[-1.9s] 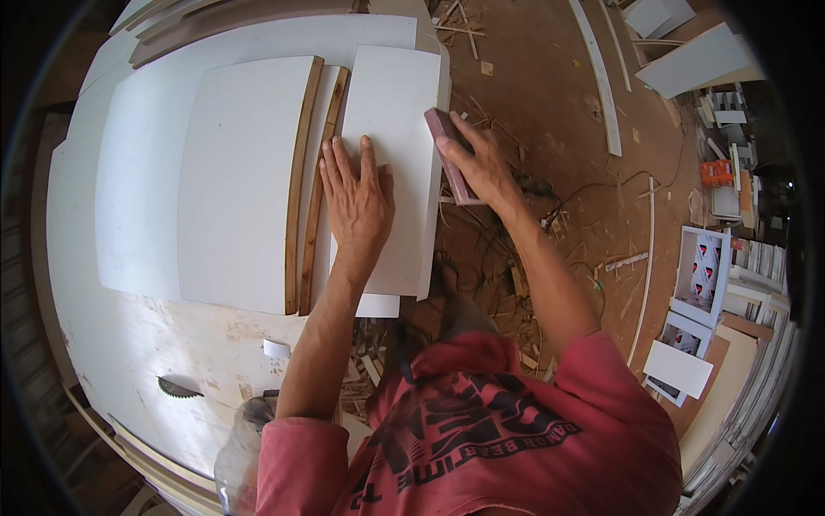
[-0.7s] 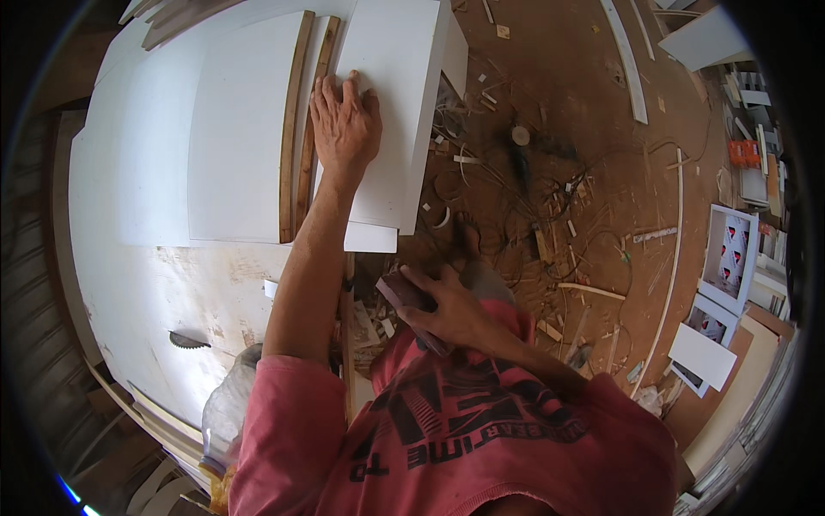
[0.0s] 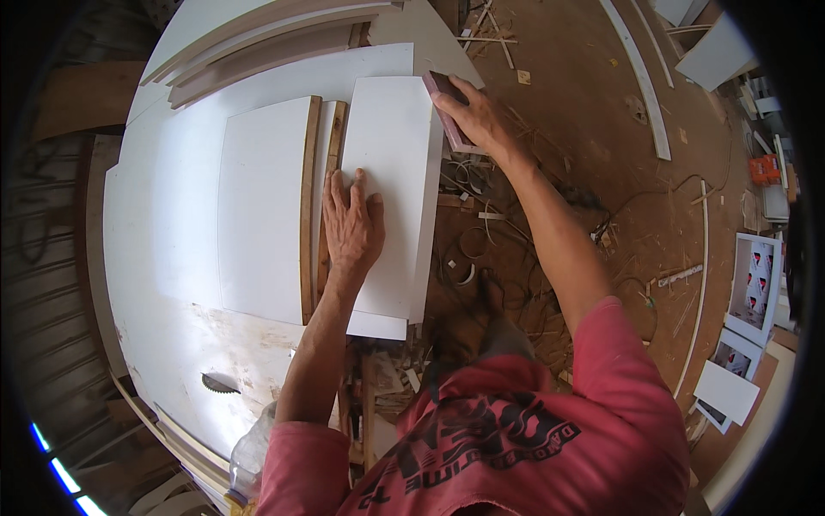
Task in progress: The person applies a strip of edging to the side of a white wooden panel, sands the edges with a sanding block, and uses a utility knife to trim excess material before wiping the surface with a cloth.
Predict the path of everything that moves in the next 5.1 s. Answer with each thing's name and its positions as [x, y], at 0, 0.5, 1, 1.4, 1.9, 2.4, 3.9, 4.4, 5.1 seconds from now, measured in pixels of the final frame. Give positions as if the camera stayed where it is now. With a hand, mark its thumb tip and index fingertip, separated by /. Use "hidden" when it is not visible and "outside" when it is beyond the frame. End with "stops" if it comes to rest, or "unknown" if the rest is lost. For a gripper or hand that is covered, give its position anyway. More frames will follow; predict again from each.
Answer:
maroon and white sanding block: [454, 112] [449, 306] [458, 107] [455, 189] [455, 253] [437, 318] [434, 307] [458, 98] [433, 156]
left hand: [372, 194]/[356, 170] [373, 183]/[351, 163] [374, 192]/[358, 162] [370, 188]/[354, 162] [370, 180]/[352, 158] [368, 176]/[352, 157] [364, 174]/[350, 155] [367, 183]/[356, 157] [370, 175]/[355, 154]
right hand: [435, 101]/[454, 79] [438, 311]/[445, 262] [455, 88]/[447, 83] [452, 173]/[441, 155] [451, 243]/[443, 209] [429, 323]/[435, 273] [429, 306]/[435, 262] [452, 79]/[448, 79] [414, 148]/[440, 118]

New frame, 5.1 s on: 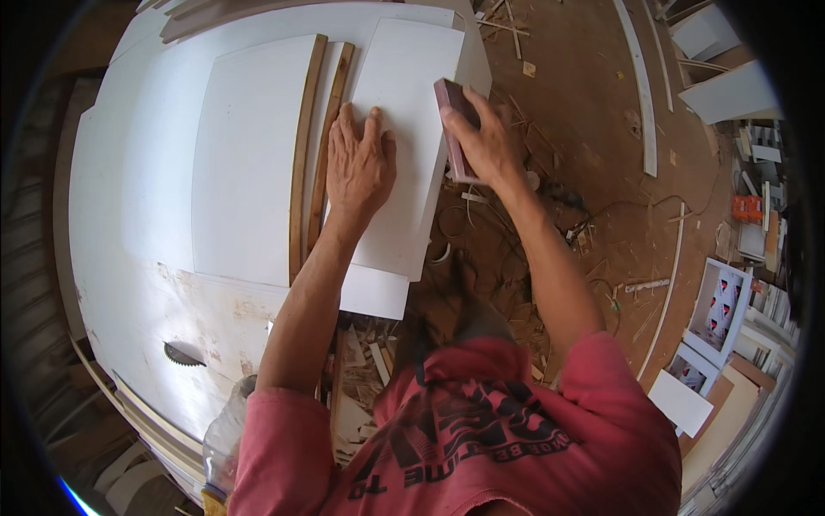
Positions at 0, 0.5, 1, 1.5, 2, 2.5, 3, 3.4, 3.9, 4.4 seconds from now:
maroon and white sanding block: [460, 129] [456, 347] [379, 347] [303, 344] [246, 339] stops
flat slotted metal blade: hidden hidden [274, 481] [266, 483] [282, 440] [260, 468] [368, 463] [533, 271] [640, 165] [539, 16]
white edged wooden panel: [400, 148] [400, 148] [400, 148] [400, 148] [400, 148] [400, 148] [400, 148] [400, 148] [392, 137] [384, 181]
left hand: [387, 136]/[373, 111] [386, 118]/[373, 104] [318, 379]/[289, 370] [285, 455]/[274, 456] [277, 427]/[256, 429] [252, 469]/[251, 467] [342, 446]/[316, 436] [475, 249]/[485, 237] [416, 198]/[409, 149] [433, 240]/[400, 199]
right hand: [444, 117]/[471, 93] [443, 352]/[443, 295] [364, 360]/[349, 308] [242, 315]/[215, 290] [369, 378]/[357, 352] [389, 375]/[376, 353] [421, 387]/[378, 393] [541, 224]/[485, 196] [651, 119]/[618, 125] outside/[487, 19]

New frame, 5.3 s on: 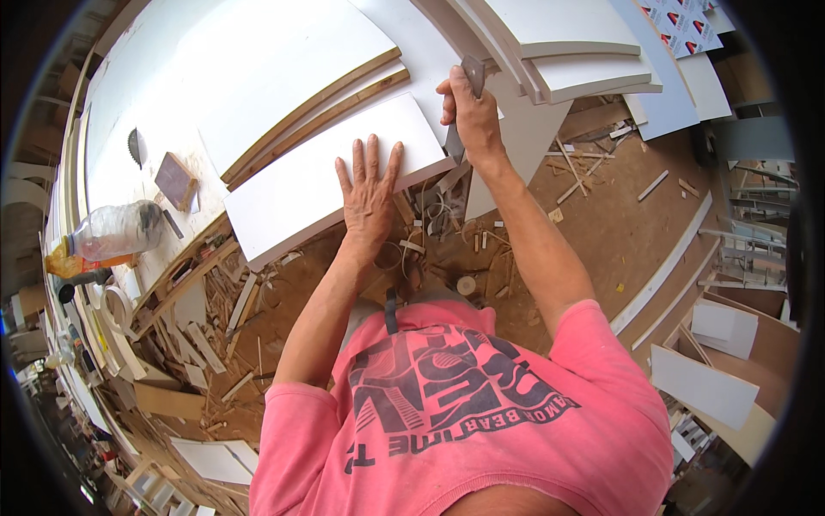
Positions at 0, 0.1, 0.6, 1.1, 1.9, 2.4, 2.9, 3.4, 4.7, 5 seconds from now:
flat slotted metal blade: [464, 108] [463, 109] [448, 100] [466, 137] [423, 147] [232, 217] [229, 241] [227, 229] [234, 242] [236, 242]
left hand: [377, 187]/[398, 145] [375, 188]/[399, 145] [373, 189]/[399, 144] [377, 190]/[403, 144] [283, 228]/[268, 210] [264, 200]/[272, 188] [271, 215]/[276, 188] [269, 201]/[275, 186] stops
right hand: [453, 71]/[440, 96] [452, 72]/[438, 98] [431, 79]/[427, 103] [461, 93]/[443, 117] [404, 118]/[409, 114] [211, 190]/[214, 181] [212, 220]/[222, 217] [200, 230]/[233, 199] [224, 232]/[232, 213] [227, 230]/[233, 213]

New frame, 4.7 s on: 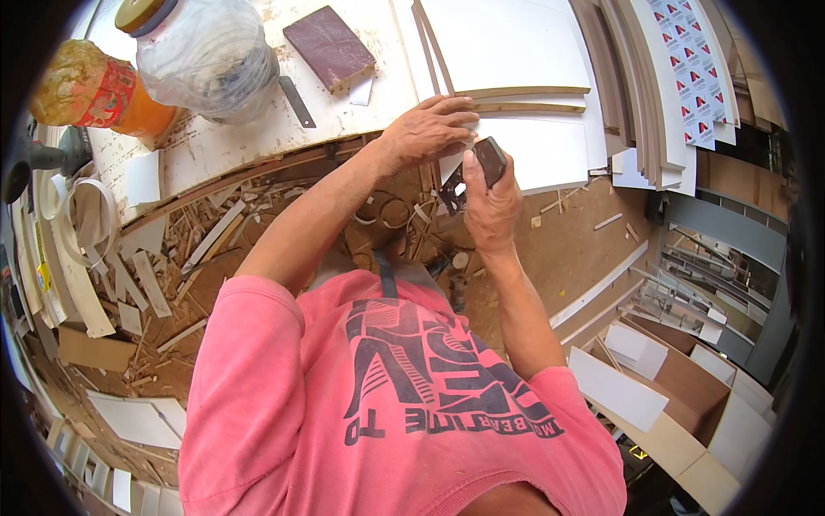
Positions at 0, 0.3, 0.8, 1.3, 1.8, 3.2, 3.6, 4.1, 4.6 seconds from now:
flat slotted metal blade: [472, 175] [467, 175] [457, 181] [487, 193] [516, 258] [520, 235] [517, 211] [555, 248] [493, 255]
white edged wooden panel: [518, 152] [518, 152] [518, 152] [518, 152] [515, 158] [524, 158] [522, 156] [556, 144] [556, 154]
left hand: [455, 145]/[471, 134] [453, 146]/[472, 135] [455, 145]/[473, 134] [456, 141]/[472, 131] [461, 141]/[476, 131] [465, 147]/[451, 141] [425, 193]/[478, 169] [492, 196]/[515, 153] [476, 208]/[522, 167]
right hand: [466, 159]/[479, 144] [461, 157]/[475, 143] [449, 166]/[461, 154] [487, 181]/[497, 165] [518, 247]/[519, 241] [509, 234]/[510, 221] [511, 205]/[516, 200] [530, 243]/[570, 240] [462, 266]/[510, 249]

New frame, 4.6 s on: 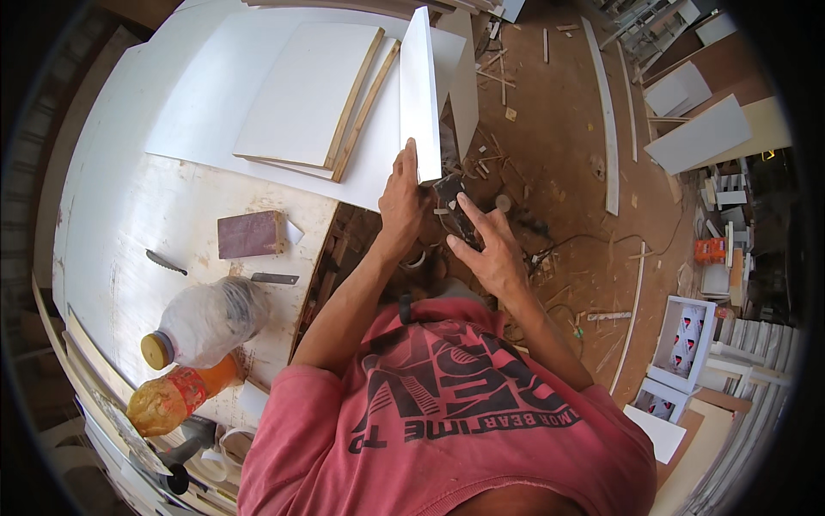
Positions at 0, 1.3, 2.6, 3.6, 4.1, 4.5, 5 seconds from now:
flat slotted metal blade: [459, 213] [470, 139] [523, 185] [509, 152] [425, 132] [336, 322] [239, 409]
white edged wooden panel: [419, 97] [420, 99] [421, 96] [418, 137] [409, 140] stops
left hand: [427, 194]/[409, 141] [431, 194]/[418, 146] [417, 191]/[404, 147] [403, 231]/[399, 182] [417, 204]/[402, 179] [338, 312]/[347, 302] [227, 407]/[213, 410]
right hand: [452, 243]/[462, 196] [464, 158]/[469, 122] [518, 168]/[518, 169] [501, 162]/[500, 149] [430, 154]/[419, 128] [366, 326]/[327, 299] [264, 246]/[243, 208]

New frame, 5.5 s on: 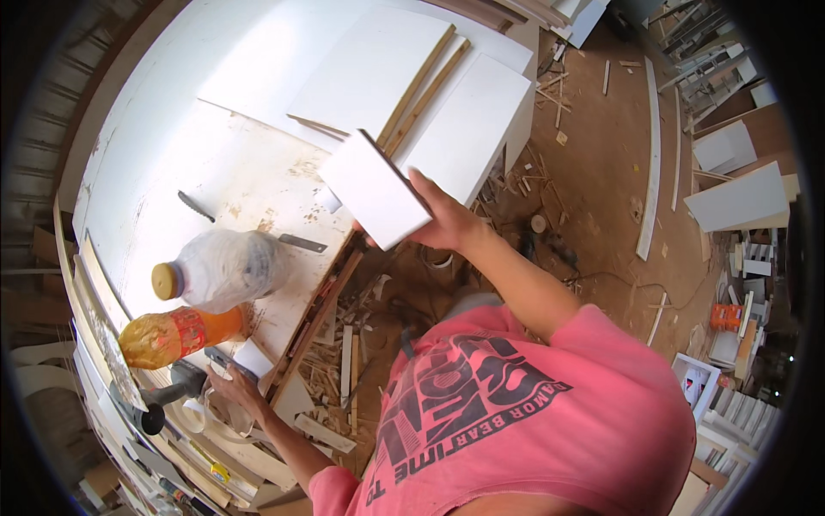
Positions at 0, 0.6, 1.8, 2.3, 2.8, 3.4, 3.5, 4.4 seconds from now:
maroon and white sanding block: [375, 188] [506, 158] [464, 204] [477, 138] [499, 82] [514, 70] [487, 128] [496, 108]
left hand: [228, 362]/[207, 359] [430, 222]/[432, 200] [420, 146]/[421, 130] [418, 142]/[419, 126] [416, 144]/[418, 126] [410, 147]/[414, 130] unknown
right hand: [407, 175]/[363, 183] [524, 149]/[510, 138] [455, 221]/[460, 188] [465, 157]/[473, 130] [481, 107]/[488, 86] [500, 89]/[508, 70] [484, 135]/[486, 110] [491, 124]/[493, 99]

